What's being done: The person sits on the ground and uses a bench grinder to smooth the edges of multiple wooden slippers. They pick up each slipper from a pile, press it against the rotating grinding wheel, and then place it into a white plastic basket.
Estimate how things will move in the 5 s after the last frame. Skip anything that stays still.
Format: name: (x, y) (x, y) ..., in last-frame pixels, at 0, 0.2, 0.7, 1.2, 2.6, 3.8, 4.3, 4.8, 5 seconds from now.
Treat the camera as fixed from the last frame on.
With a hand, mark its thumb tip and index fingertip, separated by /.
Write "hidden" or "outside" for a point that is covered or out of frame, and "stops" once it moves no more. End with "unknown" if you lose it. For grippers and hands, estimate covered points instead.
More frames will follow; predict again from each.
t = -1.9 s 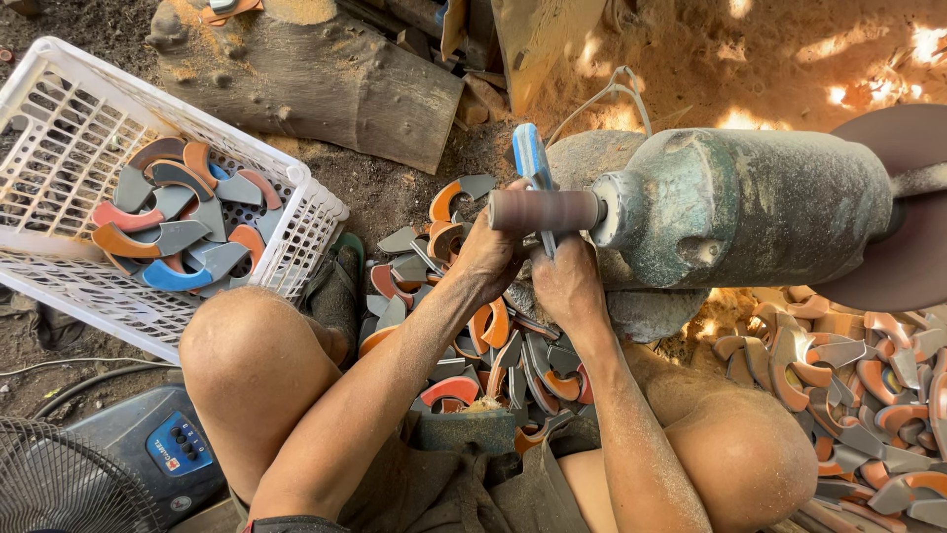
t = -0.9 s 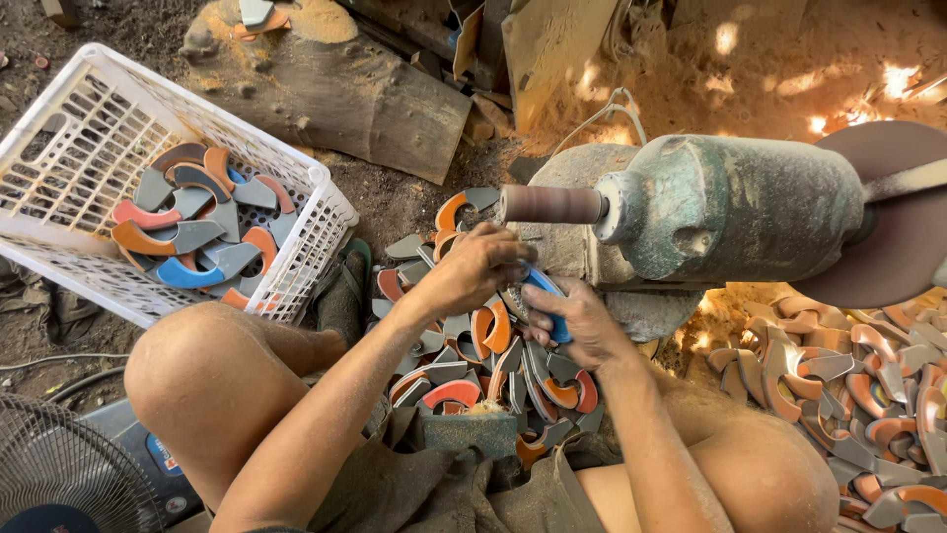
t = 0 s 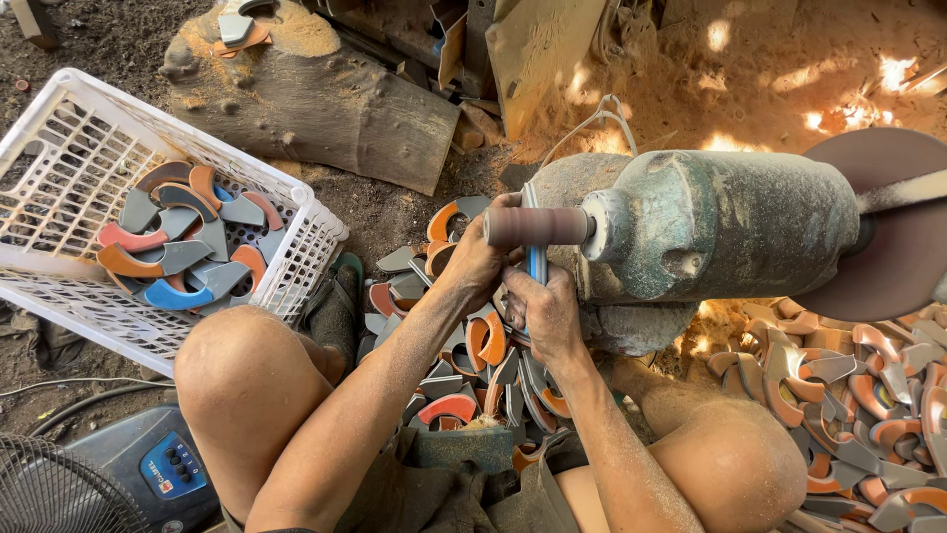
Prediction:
blue and grey curved piece: (534, 255) (535, 252) (529, 262) (530, 278) (527, 302) (535, 301) (522, 261) (524, 291) (529, 315)
left hand: (523, 226)/(526, 198) (523, 219)/(524, 197) (523, 227)/(525, 207) (517, 243)/(533, 234) (517, 273)/(533, 250) (525, 274)/(534, 246) (515, 214)/(517, 195) (515, 246)/(521, 231) (515, 272)/(519, 251)
right hand: (510, 274)/(511, 286) (510, 273)/(512, 285) (504, 281)/(503, 290) (504, 295)/(504, 313) (507, 334)/(508, 360) (516, 332)/(514, 339) (503, 251)/(503, 268) (505, 296)/(502, 307) (507, 322)/(505, 330)

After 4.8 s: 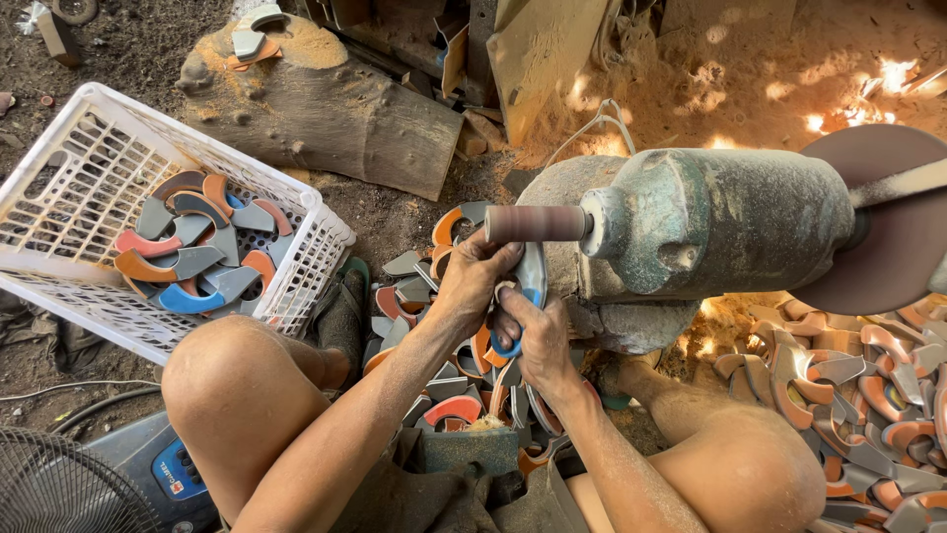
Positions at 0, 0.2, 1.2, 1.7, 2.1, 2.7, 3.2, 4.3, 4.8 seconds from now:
blue and grey curved piece: (525, 293) (531, 316) (535, 279) (535, 272) (534, 302) (533, 326) (537, 286) (523, 330) (522, 271)
left hand: (516, 248)/(522, 234) (516, 274)/(520, 253) (521, 217)/(525, 205) (515, 205)/(529, 203) (525, 241)/(540, 244) (531, 273)/(550, 257) (526, 232)/(551, 238) (526, 278)/(533, 259) (509, 206)/(519, 198)
right hand: (507, 297)/(504, 308) (508, 323)/(507, 331) (542, 247)/(525, 260) (546, 238)/(524, 250) (539, 273)/(522, 282) (550, 296)/(527, 319) (549, 253)/(531, 257) (537, 310)/(517, 321) (539, 239)/(511, 252)

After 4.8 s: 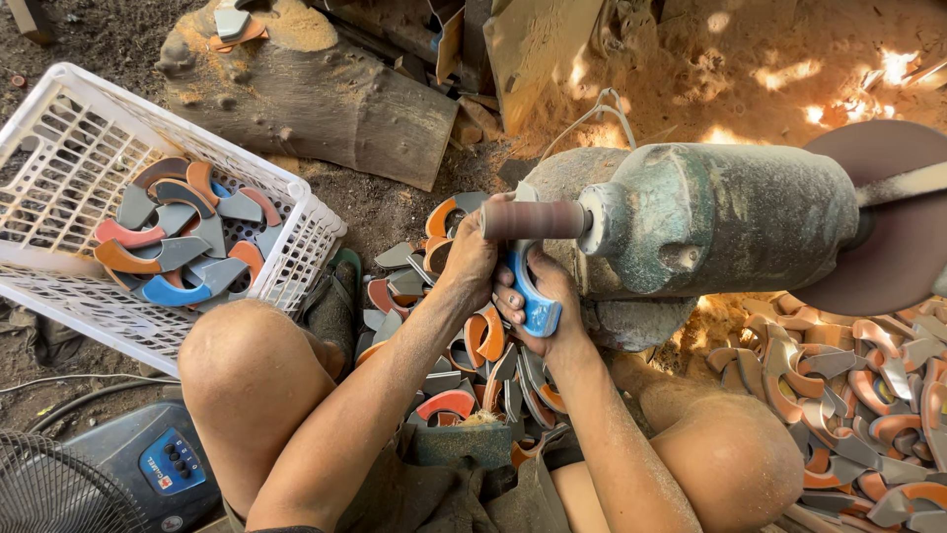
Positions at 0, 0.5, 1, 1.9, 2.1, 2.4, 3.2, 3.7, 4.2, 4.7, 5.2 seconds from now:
blue and grey curved piece: (522, 274) (522, 289) (458, 276) (272, 288) stops
stack of grey and orange curved pieces: hidden hidden hidden (520, 365) (524, 364) (524, 358) (475, 269) stops
red and grey curved piece: (444, 401) (444, 401) (444, 401) (444, 401) (444, 401) (444, 401) (444, 401) (462, 384) (464, 349) (475, 300) (475, 300)
left hand: (509, 207)/(518, 198) (523, 228)/(529, 229) (477, 249)/(490, 228) (518, 390)/(489, 353) (504, 380)/(489, 343) (504, 363)/(489, 334) (433, 400)/(434, 347) (437, 400)/(445, 349) (451, 365)/(455, 316) (422, 346)/(417, 335) (511, 396)/(528, 381)
right hand: (540, 241)/(511, 254) (537, 263)/(515, 275) (490, 315)/(484, 327) (524, 403)/(540, 355) (537, 395)/(539, 362) (530, 387)/(544, 357) (534, 440)/(532, 393) (522, 427)/(507, 390) (500, 382)/(515, 364) (541, 377)/(551, 374) (539, 430)/(549, 387)

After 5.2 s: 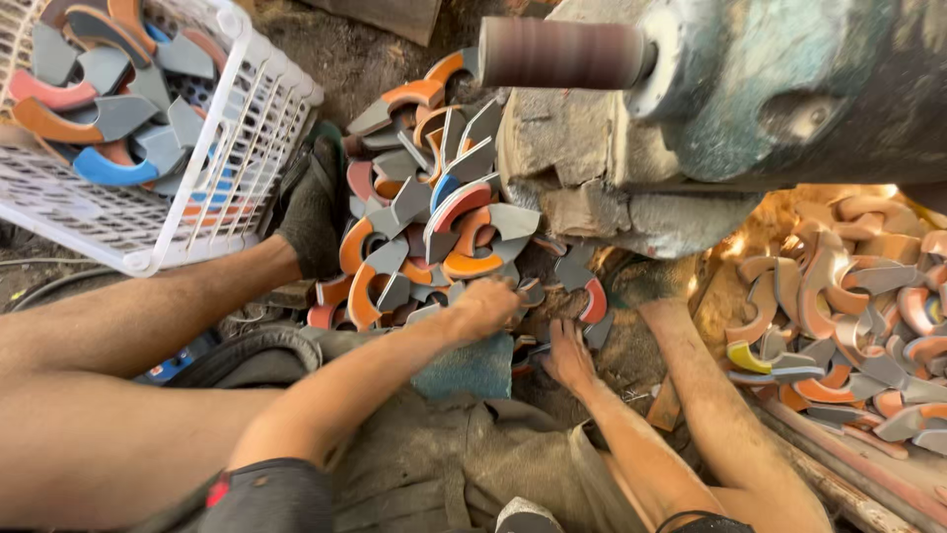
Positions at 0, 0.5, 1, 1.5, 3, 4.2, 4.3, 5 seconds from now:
orange and dark grey curved piece: hidden hidden hidden (591, 316) (549, 281) (521, 186) (522, 184) (521, 175)
left hand: (503, 313)/(523, 296) (535, 298)/(556, 281) (478, 249)/(487, 194) (589, 308)/(615, 285) (524, 328)/(568, 275) (508, 145)/(526, 128) (511, 141)/(528, 126) (506, 124)/(526, 128)
right hand: (533, 349)/(545, 302) (560, 331)/(560, 316) (524, 279)/(528, 271) (571, 320)/(598, 330) (558, 229)/(532, 228) (486, 214)/(490, 211) (484, 207)/(489, 207) (492, 207)/(493, 211)

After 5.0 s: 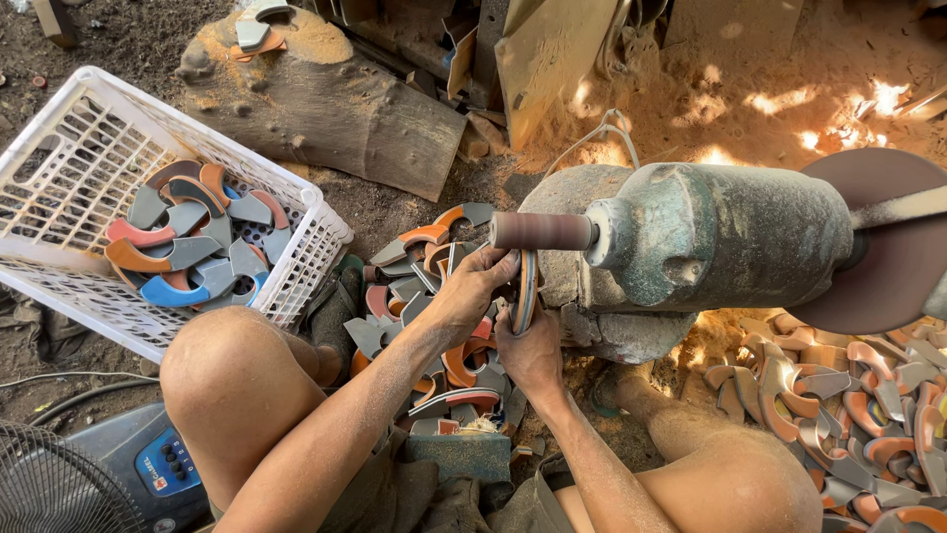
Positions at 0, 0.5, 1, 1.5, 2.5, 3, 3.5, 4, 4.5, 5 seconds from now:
orange and dark grey curved piece: (525, 290) (523, 253) (522, 207) (523, 246) (527, 305) (522, 289) (537, 245) (531, 207) (530, 233) (527, 288)
left hand: (516, 257)/(529, 258) (513, 224)/(518, 227) (506, 179)/(519, 180) (515, 224)/(523, 215) (524, 288)/(532, 263) (515, 263)/(524, 252) (525, 216)/(530, 214) (511, 176)/(523, 179) (515, 202)/(525, 202) (520, 255)/(528, 255)
right hand: (503, 312)/(504, 315) (508, 294)/(506, 306) (509, 258)/(507, 266) (506, 293)/(507, 312) (484, 329)/(486, 320) (475, 323)/(476, 316) (506, 293)/(499, 306) (507, 262)/(503, 268) (500, 283)/(492, 292) (482, 317)/(475, 320)

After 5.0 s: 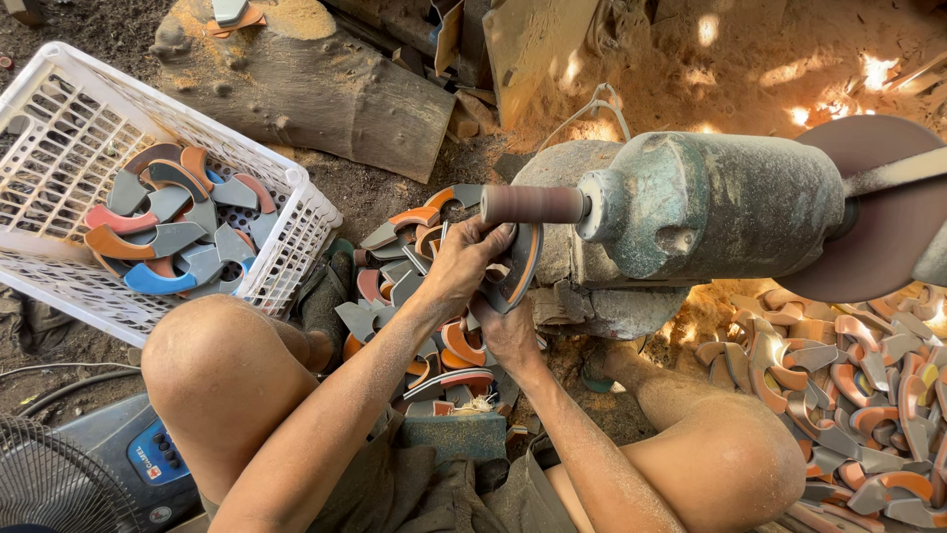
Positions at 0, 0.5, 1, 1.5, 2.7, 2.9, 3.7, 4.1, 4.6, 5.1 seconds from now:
orange and dark grey curved piece: (521, 266) (514, 276) (518, 265) (510, 220) (512, 262) (520, 272) (524, 275) (527, 273) (529, 261) (532, 203)
left hand: (513, 232)/(521, 233) (514, 247)/(521, 236) (501, 222)/(513, 220) (490, 169)/(502, 178) (500, 215)/(511, 218) (510, 236)/(520, 236) (509, 255)/(532, 235) (514, 246)/(537, 230) (521, 202)/(531, 196) (517, 149)/(526, 152)
right hand: (475, 296)/(469, 299) (439, 295)/(429, 290) (458, 290)/(454, 289) (476, 252)/(474, 249) (450, 283)/(448, 276) (451, 298)/(444, 303) (550, 302)/(528, 277) (551, 296)/(532, 278) (551, 265)/(527, 284) (537, 225)/(526, 238)

